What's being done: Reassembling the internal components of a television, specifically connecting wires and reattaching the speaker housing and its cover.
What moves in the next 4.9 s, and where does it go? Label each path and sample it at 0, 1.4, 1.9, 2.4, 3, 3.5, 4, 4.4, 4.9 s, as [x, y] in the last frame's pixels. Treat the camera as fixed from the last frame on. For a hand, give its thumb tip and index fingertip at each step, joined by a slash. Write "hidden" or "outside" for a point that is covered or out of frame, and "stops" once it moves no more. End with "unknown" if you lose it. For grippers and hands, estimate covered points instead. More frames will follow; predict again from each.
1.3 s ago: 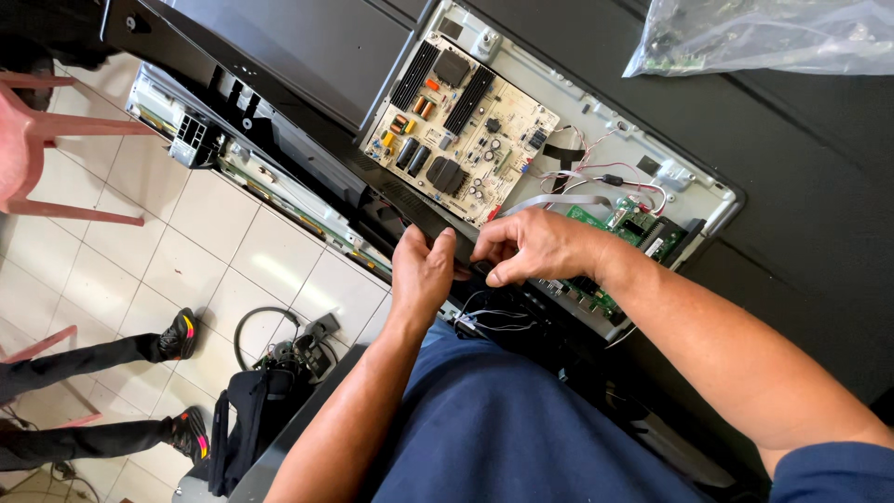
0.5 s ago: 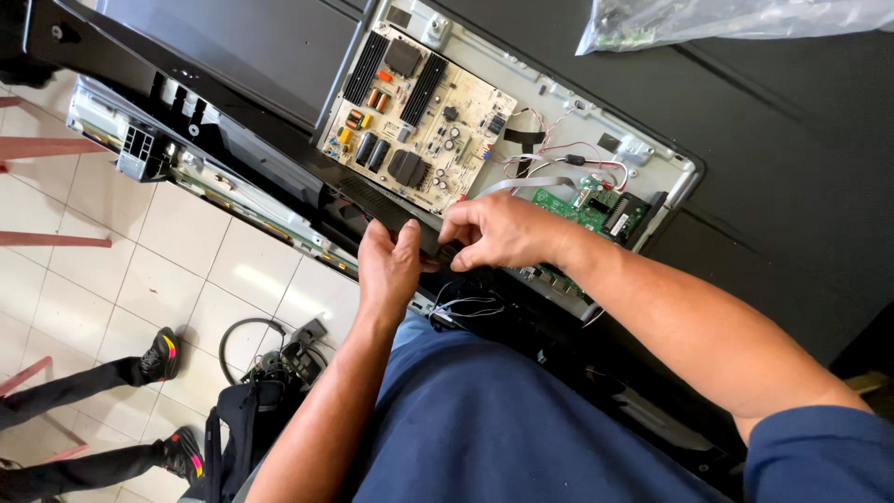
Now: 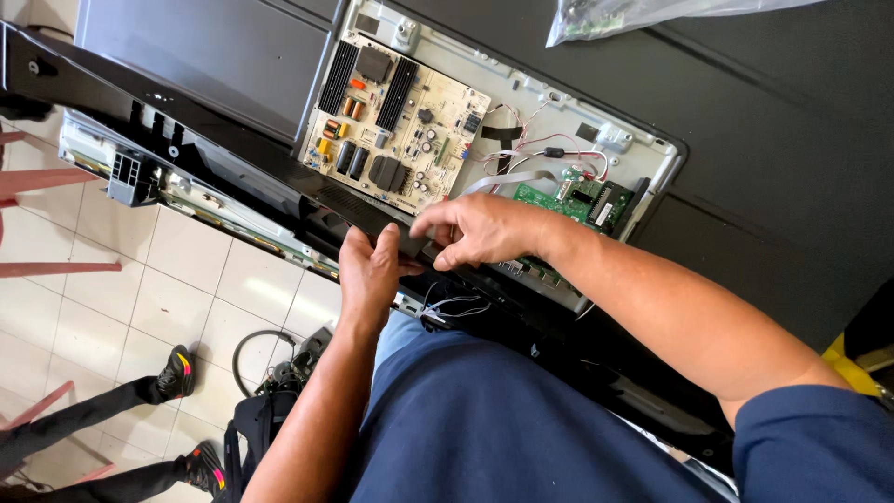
long black plastic TV speaker cover: [458, 291] [469, 311] [477, 306] [469, 306] [475, 277] [469, 277] stops
left hand: [390, 228]/[397, 235] [409, 223]/[402, 240] [409, 214]/[396, 237] [408, 234]/[404, 249] [419, 217]/[407, 234] [410, 222]/[408, 228] stops
right hand: [435, 264]/[423, 239] [462, 233]/[446, 205] [458, 238]/[438, 215] [453, 235]/[439, 215] [452, 244]/[434, 227] [448, 250]/[429, 237] [450, 258]/[432, 243] [453, 266]/[438, 239] [457, 272]/[440, 244]

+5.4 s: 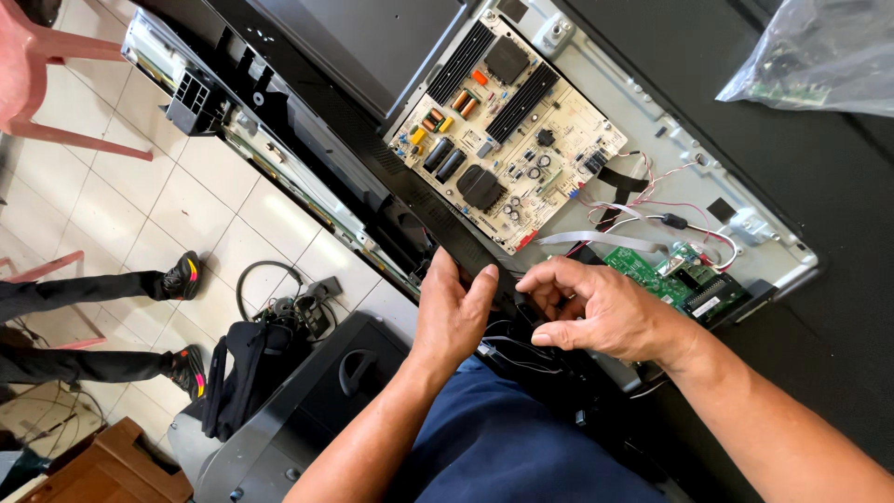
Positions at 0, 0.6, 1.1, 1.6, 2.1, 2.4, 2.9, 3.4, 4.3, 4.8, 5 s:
long black plastic TV speaker cover: [524, 342] [534, 342] [532, 343] [553, 358] [554, 373] [549, 370] [554, 373] [564, 353] [552, 357] [543, 345] [541, 345]
left hand: [489, 264]/[481, 262] [493, 264]/[487, 261] [497, 265]/[490, 259] [507, 297]/[471, 307] [550, 331]/[546, 292] [546, 332]/[546, 297] [552, 338]/[552, 304] [606, 374]/[594, 367] [539, 378]/[519, 336] [522, 362]/[516, 329] [511, 363]/[514, 337]
right hand: [533, 340]/[520, 293] [536, 317]/[523, 284] [523, 318]/[510, 284] [526, 329]/[546, 317] [601, 402]/[600, 351] [603, 397]/[612, 366] [616, 397]/[614, 377] [613, 395]/[613, 379] [609, 399]/[617, 360] [597, 382]/[604, 346] [606, 381]/[617, 348]

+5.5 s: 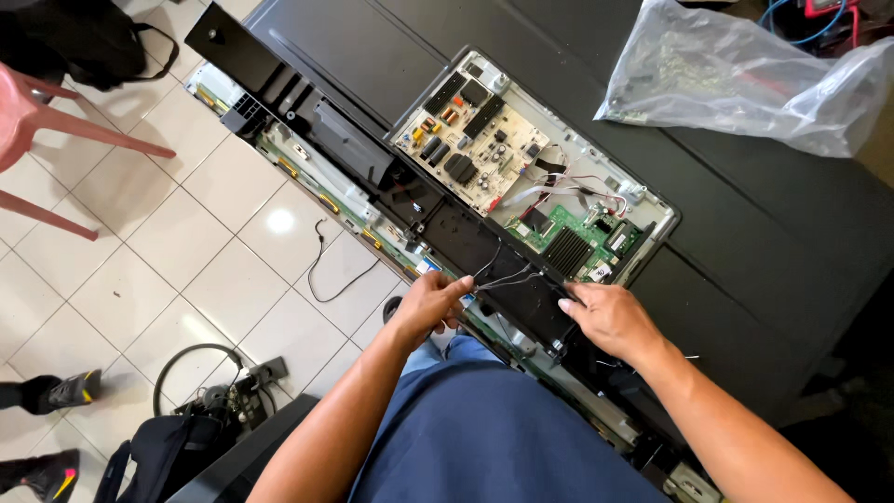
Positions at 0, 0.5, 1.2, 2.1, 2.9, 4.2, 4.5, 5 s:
long black plastic TV speaker cover: [500, 274] [483, 254] [445, 253] [431, 257] [453, 274] [516, 248] [489, 248] [546, 228]
left hand: [474, 276]/[462, 292] [464, 239]/[450, 252] [440, 221]/[429, 225] [421, 197]/[452, 190] [351, 274]/[360, 283] [416, 258]/[426, 251] [379, 262]/[382, 262] [412, 338]/[421, 336]
right hand: [568, 302]/[565, 290] [567, 316]/[567, 284] [539, 381]/[544, 292] [508, 378]/[530, 279] [461, 442]/[471, 337] [560, 377]/[589, 293] [537, 357]/[564, 287] unknown

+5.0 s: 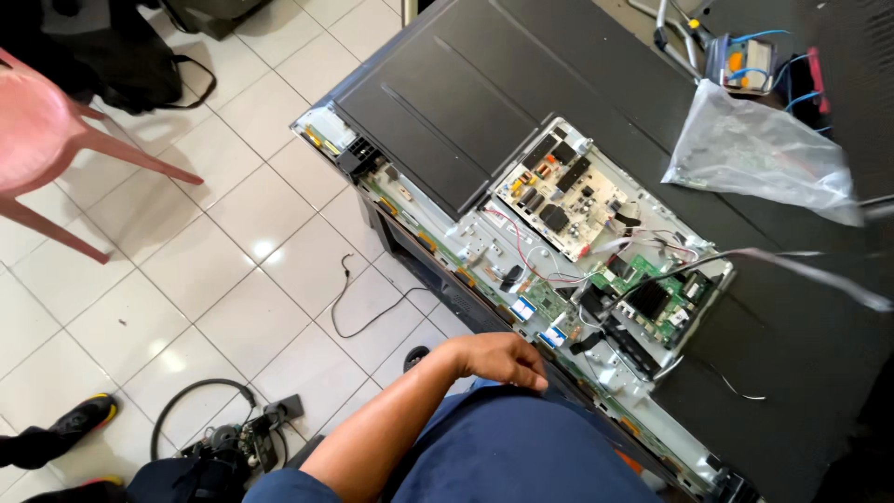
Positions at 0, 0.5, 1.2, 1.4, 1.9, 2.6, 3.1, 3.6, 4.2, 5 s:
long black plastic TV speaker cover: [660, 284] [739, 265] [556, 300] [558, 303] [550, 323] [527, 313] [635, 242] [701, 276] [874, 227] [590, 278]
left hand: [542, 382]/[541, 381] [525, 267]/[528, 270] [502, 229]/[489, 238] [486, 228]/[493, 235] [481, 251]/[496, 247] [473, 238]/[481, 246] [714, 145]/[623, 122] [745, 153]/[748, 121] [753, 127]/[695, 88] [573, 239]/[545, 232]

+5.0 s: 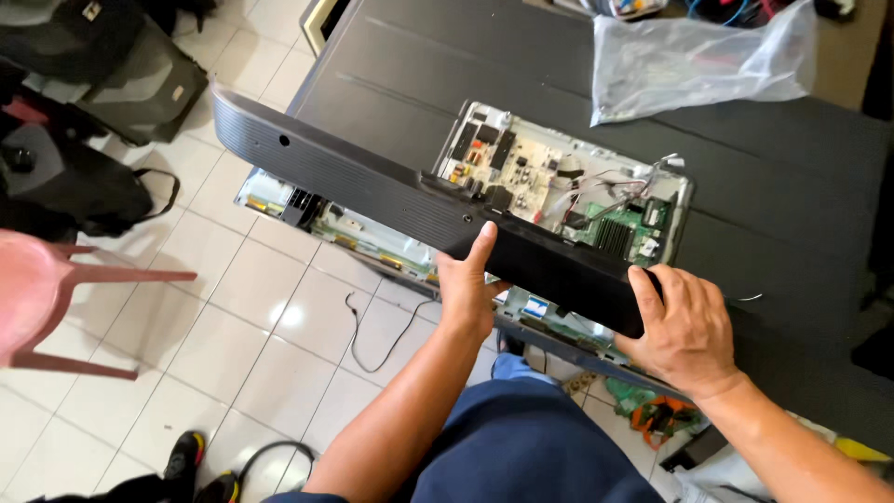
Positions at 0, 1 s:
long black plastic TV speaker cover: [528, 254] [489, 354]
left hand: [491, 227]/[474, 226] [433, 340]/[453, 332]
right hand: [601, 323]/[636, 272] [585, 416]/[557, 373]

